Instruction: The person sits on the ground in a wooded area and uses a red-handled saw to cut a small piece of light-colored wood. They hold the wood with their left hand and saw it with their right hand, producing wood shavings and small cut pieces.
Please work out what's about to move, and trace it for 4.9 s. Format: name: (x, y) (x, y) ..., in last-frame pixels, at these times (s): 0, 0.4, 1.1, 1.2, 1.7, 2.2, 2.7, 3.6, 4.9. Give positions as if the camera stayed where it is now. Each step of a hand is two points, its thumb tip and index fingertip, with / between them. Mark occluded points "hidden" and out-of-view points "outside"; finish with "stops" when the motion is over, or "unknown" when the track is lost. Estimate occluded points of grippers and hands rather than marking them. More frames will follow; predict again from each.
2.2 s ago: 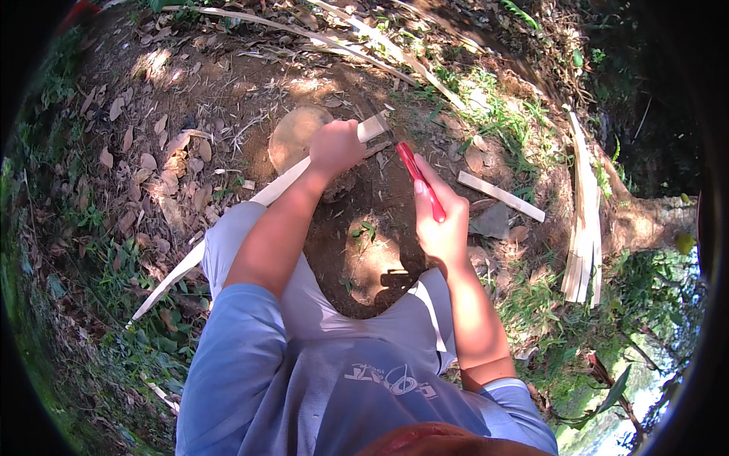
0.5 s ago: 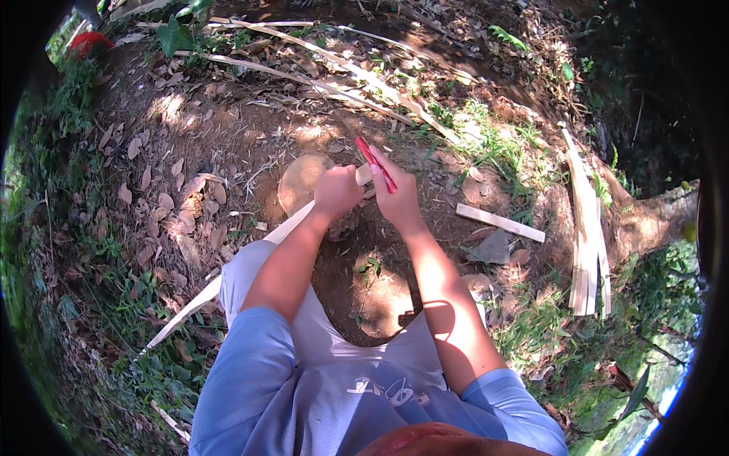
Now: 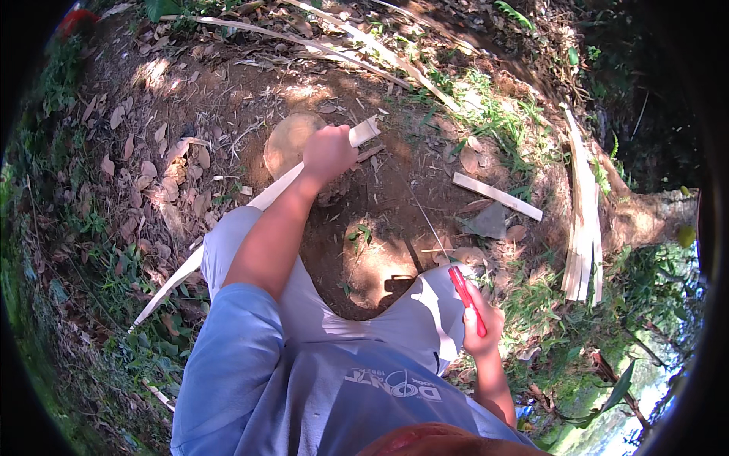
red-handled hand saw: (449, 261) (443, 255) (446, 234) (444, 234) (440, 228) (355, 96) (418, 200) (355, 96) (345, 97)
right hand: (466, 309)/(469, 282) (457, 348)/(469, 291) (467, 304)/(477, 271) (469, 304)/(477, 269) (464, 294)/(473, 258) (366, 125)/(372, 103) (432, 247)/(438, 220) (363, 123)/(365, 99) (355, 135)/(358, 111)

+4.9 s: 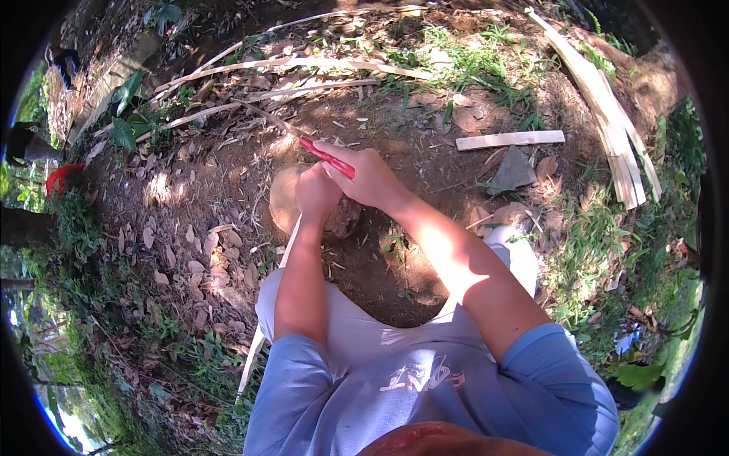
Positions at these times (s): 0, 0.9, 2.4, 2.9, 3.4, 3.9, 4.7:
red-handled hand saw: (303, 141) (366, 174) (324, 146) (459, 241) (318, 140) (417, 205) (326, 145)
long pale wood strip: (285, 258) (260, 338) (294, 255) stops
right hand: (330, 168)/(322, 146) (399, 213)/(388, 183) (355, 169)/(345, 147) (494, 287)/(492, 260) (342, 160)/(333, 139) (452, 239)/(441, 215) (353, 166)/(345, 143)

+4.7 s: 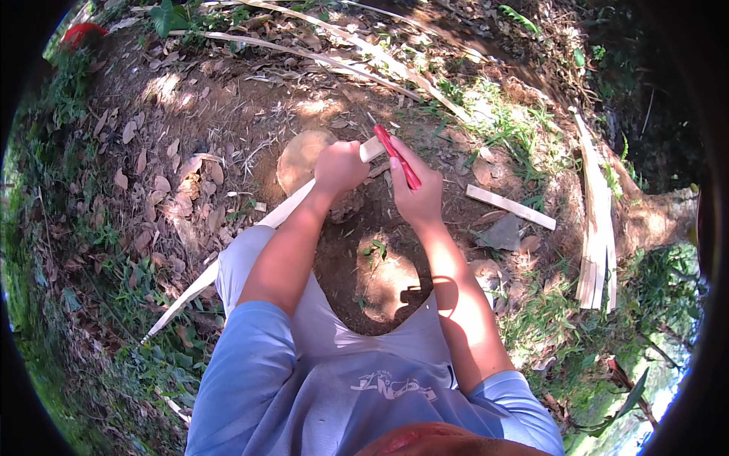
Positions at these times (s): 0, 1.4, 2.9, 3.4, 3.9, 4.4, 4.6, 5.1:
red-handled hand saw: (377, 129) (364, 115) (388, 149) (450, 258) (367, 110) (428, 198) (427, 191) (432, 187)
long pale wood strip: (273, 219) (275, 217) (274, 217) (277, 217) (272, 220) (283, 212) (306, 185) (302, 180)
left hand: (361, 159)/(355, 155) (363, 160)/(357, 155) (360, 159)/(357, 154) (362, 160)/(358, 154) (365, 162)/(360, 158) (369, 162)/(369, 157) (382, 157)/(382, 151) (393, 153)/(388, 145)
right hand: (392, 160)/(395, 136) (376, 145)/(378, 124) (403, 188)/(406, 162) (468, 312)/(475, 281) (382, 142)/(384, 121) (449, 242)/(453, 218) (465, 235)/(467, 209) (472, 230)/(477, 204)

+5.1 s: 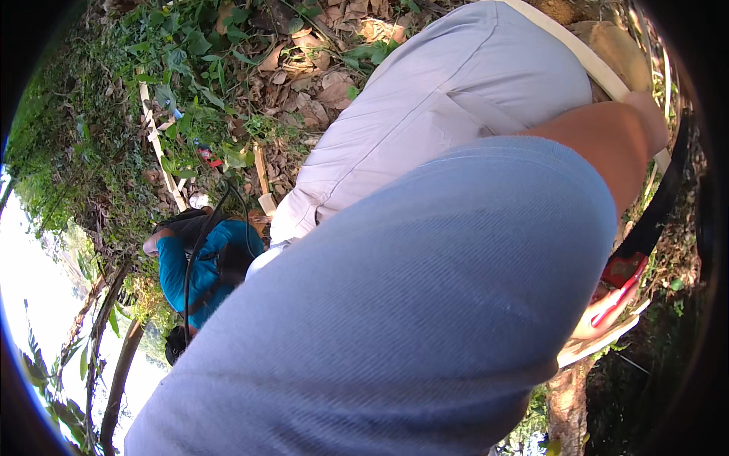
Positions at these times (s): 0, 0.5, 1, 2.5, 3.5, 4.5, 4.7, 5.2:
red-handled hand saw: (645, 233) (642, 234) (667, 255) (654, 241) (651, 237) (647, 215) (644, 222) (648, 237)
long pale wood strip: (556, 30) (499, 3) (506, 3) (521, 4) (555, 35) (627, 91) stops
left hand: (642, 154)/(643, 142) (632, 124)/(631, 114) (629, 113)/(628, 100) (625, 108)/(624, 94) (628, 132)/(625, 112) (617, 96)/(619, 85) (612, 99)/(616, 90) (621, 106)/(620, 91)
right hand: (622, 295)/(637, 287) (610, 277)/(626, 268) (639, 276)/(655, 265) (616, 257)/(640, 252) (608, 273)/(635, 265) (592, 237)/(624, 241) (591, 245)/(621, 244) (605, 246)/(634, 249)

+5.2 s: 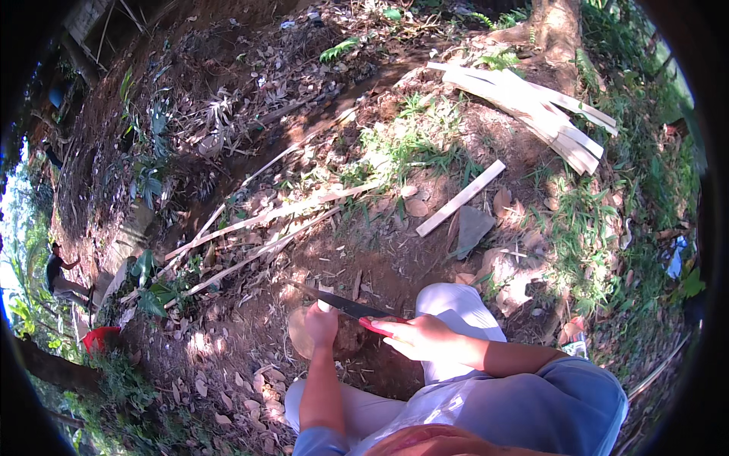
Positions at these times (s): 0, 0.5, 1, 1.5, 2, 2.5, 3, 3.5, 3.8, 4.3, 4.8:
red-handled hand saw: (360, 312) (366, 315) (328, 301) (342, 300) (380, 321) (339, 305) (365, 314) (327, 303) (376, 321) (312, 298) (381, 319)
long pale wood strip: (323, 304) (327, 298) (323, 293) (321, 298) (313, 301) (309, 300) (306, 300) (312, 301) (315, 301) stops
left hand: (335, 304)/(327, 306) (339, 304)/(328, 304) (333, 306)/(325, 305) (330, 301)/(322, 302) (323, 304)/(314, 309) (316, 301)/(307, 303) (313, 303)/(302, 300) (320, 302)/(309, 299) (327, 305)/(316, 302) stops
right hand: (388, 343)/(372, 324) (400, 347)/(383, 324) (350, 320)/(335, 303) (363, 325)/(345, 307) (395, 352)/(378, 334) (350, 328)/(334, 312) (378, 342)/(362, 325) (343, 326)/(327, 309) (407, 354)/(388, 333) (322, 316)/(307, 299) (412, 355)/(393, 333)

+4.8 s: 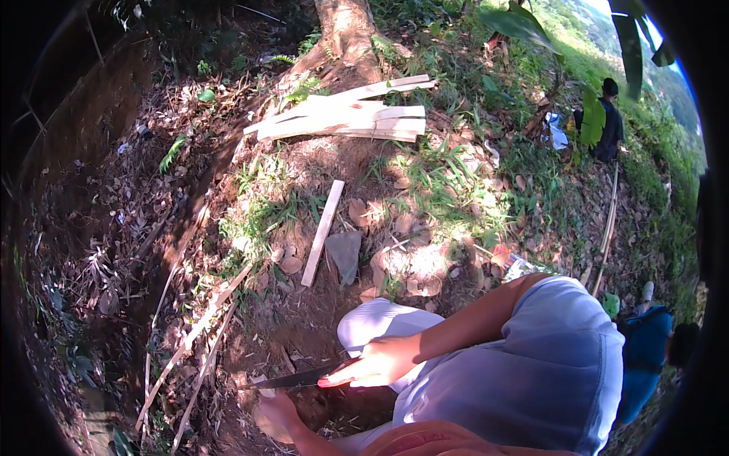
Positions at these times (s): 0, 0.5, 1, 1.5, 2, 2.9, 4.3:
red-handled hand saw: (308, 377) (245, 396) (338, 364) (317, 378) (252, 390) stops
long pale wood strip: (265, 391) (284, 414) (305, 438) (312, 441) stops
left hand: (278, 389)/(265, 392) (260, 387)/(256, 387) (281, 387)/(275, 393) (280, 382)/(274, 388) (275, 377)/(274, 381) (279, 377)/(275, 383) (269, 379)/(271, 385)
right hand: (357, 388)/(326, 381) (269, 404)/(247, 397) (410, 360)/(402, 356) (373, 378)/(351, 375) (278, 387)/(257, 381) (282, 386)/(262, 382) (283, 384)/(262, 381)

